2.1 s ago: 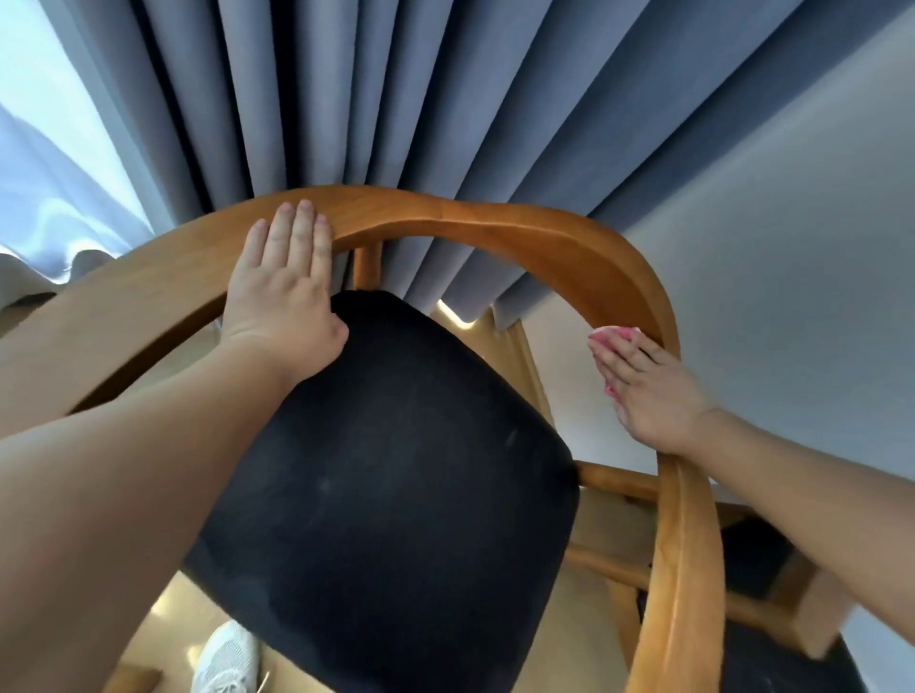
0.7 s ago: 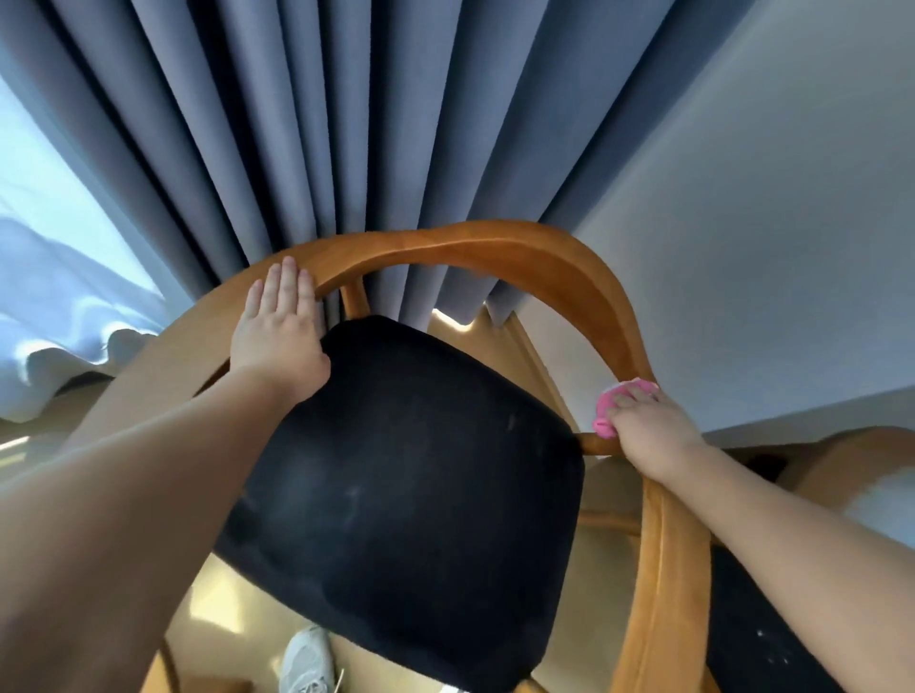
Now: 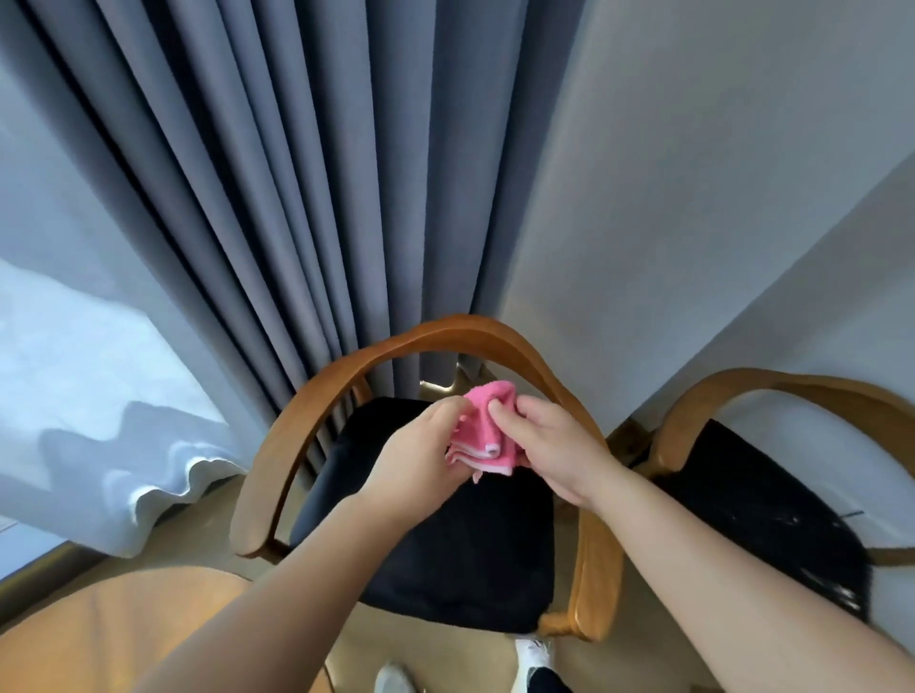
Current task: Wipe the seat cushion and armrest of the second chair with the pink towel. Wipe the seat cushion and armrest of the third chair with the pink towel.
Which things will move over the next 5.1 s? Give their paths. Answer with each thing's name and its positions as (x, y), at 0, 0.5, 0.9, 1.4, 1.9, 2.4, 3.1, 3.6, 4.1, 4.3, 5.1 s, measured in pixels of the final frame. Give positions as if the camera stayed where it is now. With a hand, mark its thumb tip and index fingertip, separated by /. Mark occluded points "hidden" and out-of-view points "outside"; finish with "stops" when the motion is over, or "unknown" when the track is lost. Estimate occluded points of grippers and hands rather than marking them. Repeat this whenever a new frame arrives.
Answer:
pink towel: (486, 429) (686, 554) outside outside (822, 569) (723, 517) (692, 491) (674, 494) (650, 485) (662, 501) (674, 453)
left hand: (490, 462)/(485, 413) (686, 580)/(685, 532) (881, 664)/(879, 679) (889, 644)/(889, 649) (789, 533)/(776, 537) (712, 547)/(698, 529) (712, 459)/(715, 455) (697, 429)/(696, 413) (696, 428)/(694, 414) (702, 431)/(697, 418) (695, 433)/(697, 418)
right hand: (484, 408)/(468, 408) (676, 563)/(648, 522) outside outside (865, 584)/(854, 528) (753, 494)/(723, 476) (724, 500)/(706, 488) (674, 505)/(676, 477) (621, 481)/(624, 455) (638, 500)/(637, 474) (657, 441)/(660, 431)

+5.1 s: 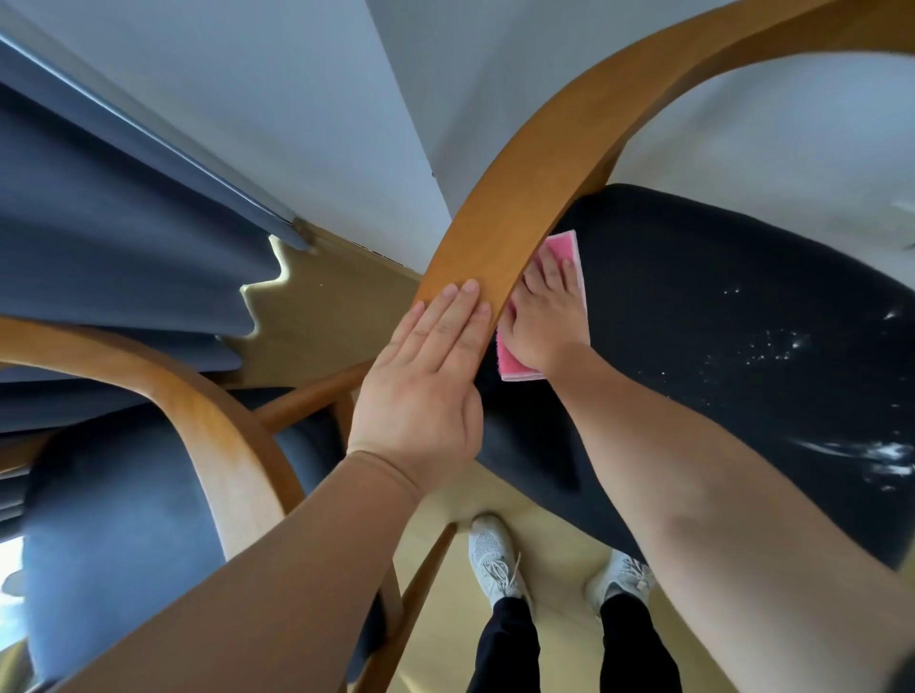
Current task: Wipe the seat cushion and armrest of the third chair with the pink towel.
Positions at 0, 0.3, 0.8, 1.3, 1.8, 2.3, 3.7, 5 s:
pink towel: (543, 304) (569, 385) (589, 428) (578, 256) (641, 413) (638, 406) (671, 436) (766, 288)
left hand: (464, 362)/(482, 299) (469, 364)/(480, 299) (479, 365)/(487, 299) (474, 362)/(487, 297) (480, 364)/(486, 306) (583, 233)/(609, 136) (584, 250)/(624, 168) (589, 434)/(623, 380)
right hand: (502, 300)/(516, 264) (531, 375)/(550, 331) (553, 424)/(573, 376) (540, 240)/(555, 215) (610, 394)/(637, 352) (606, 387)/(631, 346) (638, 420)/(667, 381) (736, 266)/(766, 227)

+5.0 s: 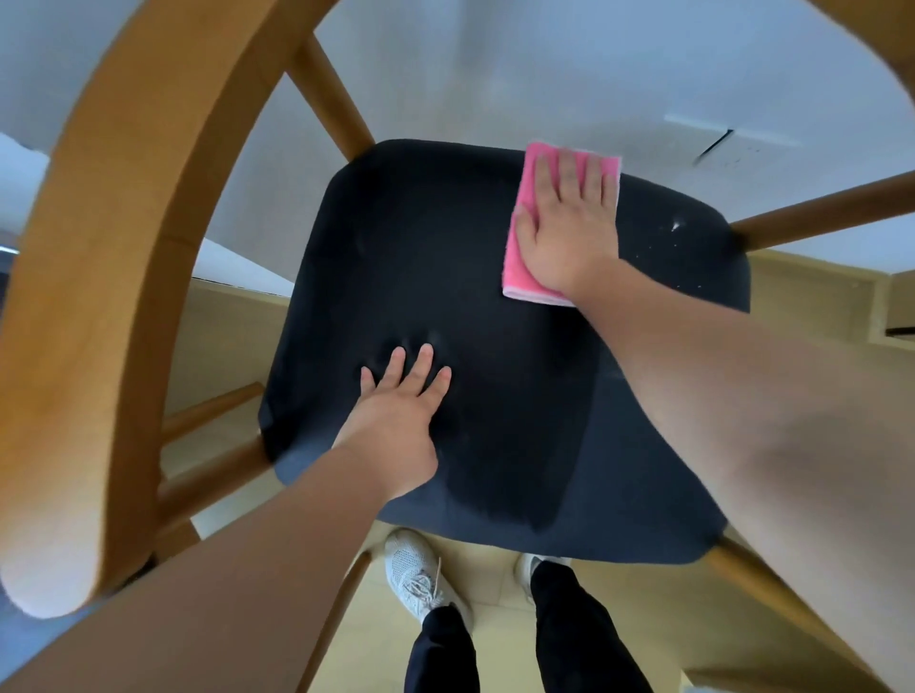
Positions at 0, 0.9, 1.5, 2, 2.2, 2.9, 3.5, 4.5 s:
pink towel: (562, 224) (601, 472) (595, 494) (493, 413) (583, 400) (650, 261) (691, 380) (676, 472)
left hand: (418, 429)/(444, 358) (416, 433)/(443, 360) (463, 427)/(502, 361) (351, 429)/(369, 355) (410, 431)/(439, 357) (472, 444)/(516, 375) (472, 445)/(516, 376) (491, 447)/(534, 387)
right hand: (524, 207)/(547, 160) (567, 459)/(600, 411) (562, 476)/(586, 431) (452, 403)/(464, 347) (551, 377)/(569, 325) (618, 231)/(635, 187) (670, 343)/(710, 308) (661, 439)/(694, 401)

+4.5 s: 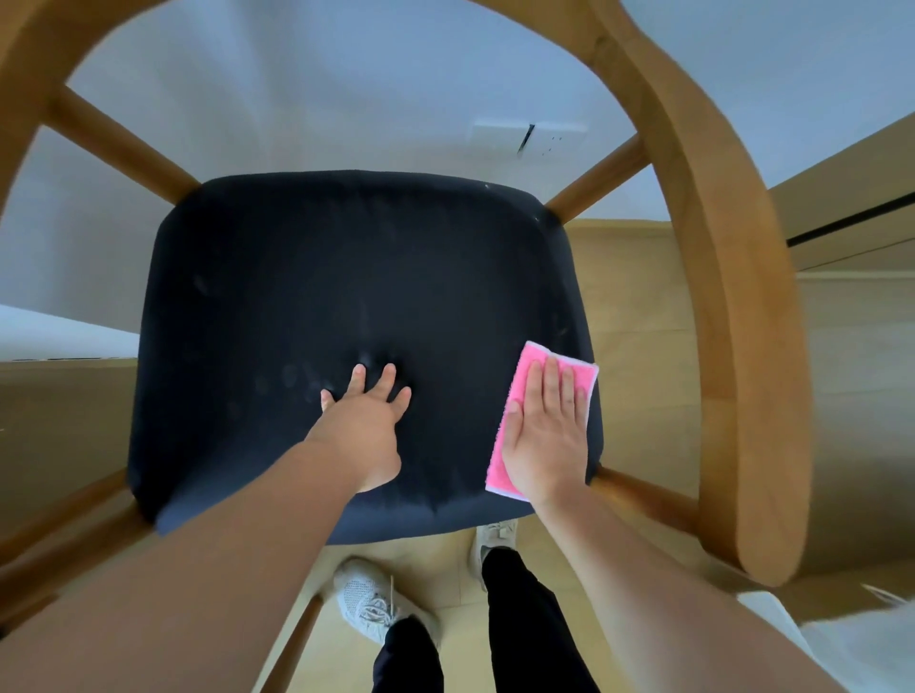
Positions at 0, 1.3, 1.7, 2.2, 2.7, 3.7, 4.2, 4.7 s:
pink towel: (542, 421) (494, 227) (548, 320) (554, 461) (489, 380) (277, 486) (470, 476) (509, 484)
left hand: (371, 444)/(405, 380) (375, 452)/(403, 381) (371, 448)/(404, 378) (310, 502)/(344, 437) (240, 554)/(270, 479) outside/(130, 650) outside/(287, 644) outside/(330, 688)
right hand: (522, 397)/(545, 357) (464, 195)/(470, 173) (542, 298)/(573, 274) (533, 443)/(558, 401) (449, 361)/(468, 316) (235, 513)/(224, 450) (441, 496)/(439, 440) (518, 466)/(496, 440)

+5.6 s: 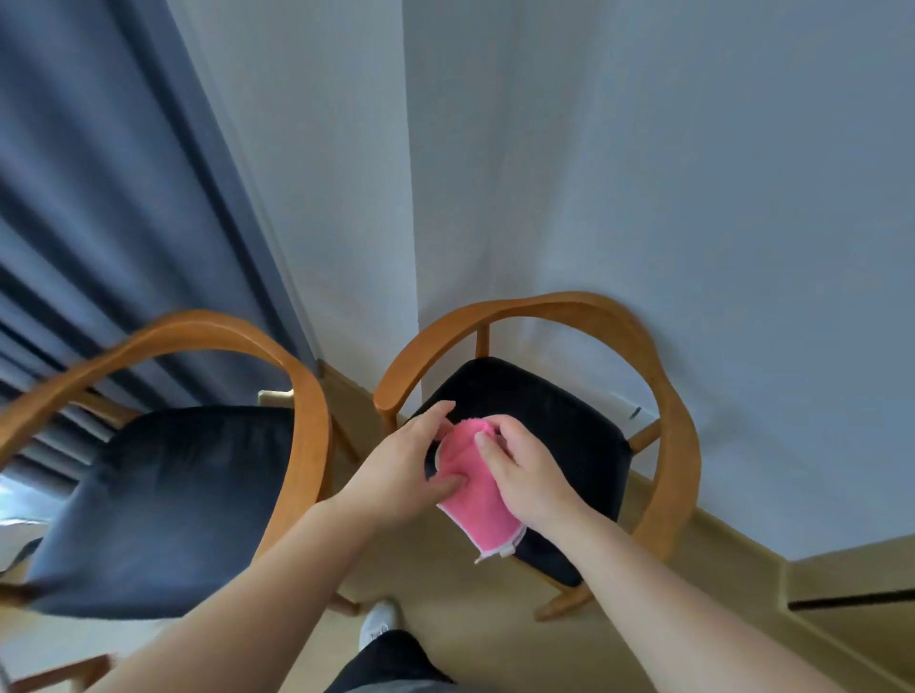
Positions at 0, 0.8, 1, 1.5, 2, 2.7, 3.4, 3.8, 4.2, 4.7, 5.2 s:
pink towel: (478, 486) (406, 366) (397, 366) (384, 376) (401, 367) (448, 328) (484, 300) (479, 307) (506, 306) (530, 306) (562, 303)
left hand: (468, 477)/(455, 400) (393, 367)/(381, 340) (384, 363)/(370, 341) (348, 390)/(349, 378) (378, 388)/(385, 378) (429, 362)/(434, 334) (443, 356)/(455, 325) stops
right hand: (475, 431)/(465, 426) (408, 354)/(409, 338) (403, 357)/(407, 345) (385, 398)/(374, 383) (394, 380)/(390, 363) (438, 331)/(440, 322) (476, 311)/(475, 298) (475, 308)/(477, 302) (500, 309)/(503, 302) (526, 310)/(529, 297) (558, 310)/(563, 292)

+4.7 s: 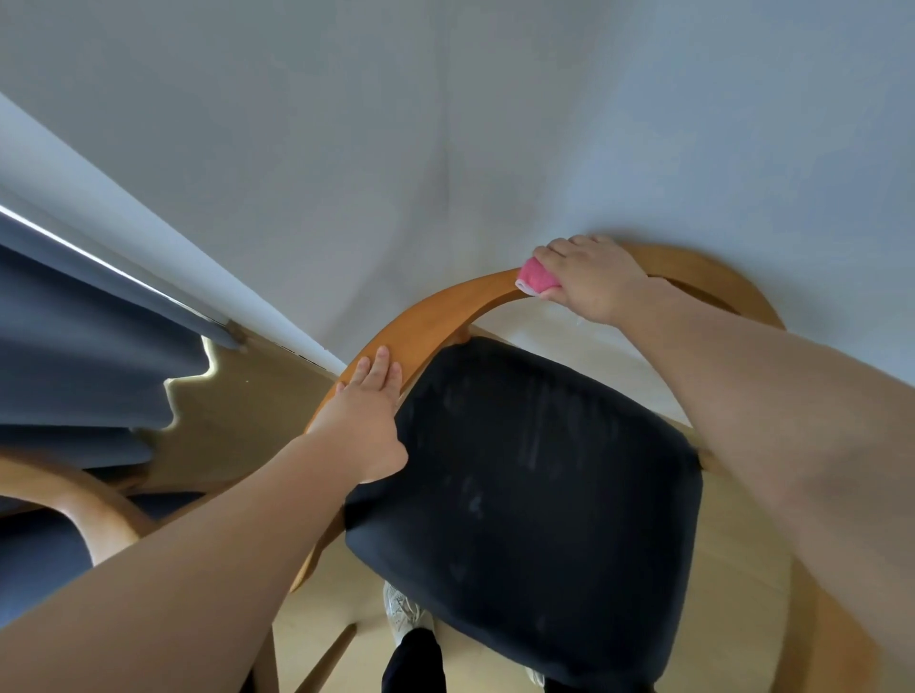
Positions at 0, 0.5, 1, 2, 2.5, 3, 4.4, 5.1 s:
pink towel: (543, 274) (609, 263) (607, 263) (721, 293) (757, 343) (780, 407) (832, 649) outside
left hand: (392, 440)/(396, 353) (391, 432)/(398, 352) (548, 331)/(569, 254) (550, 329)/(568, 257) (633, 337)/(690, 261) (654, 375)/(695, 310) outside/(609, 648) outside
right hand: (536, 288)/(539, 251) (603, 284)/(611, 235) (602, 283)/(607, 231) (716, 305)/(735, 259) (741, 362)/(776, 313) (770, 418)/(803, 388) (779, 654)/(877, 649) outside

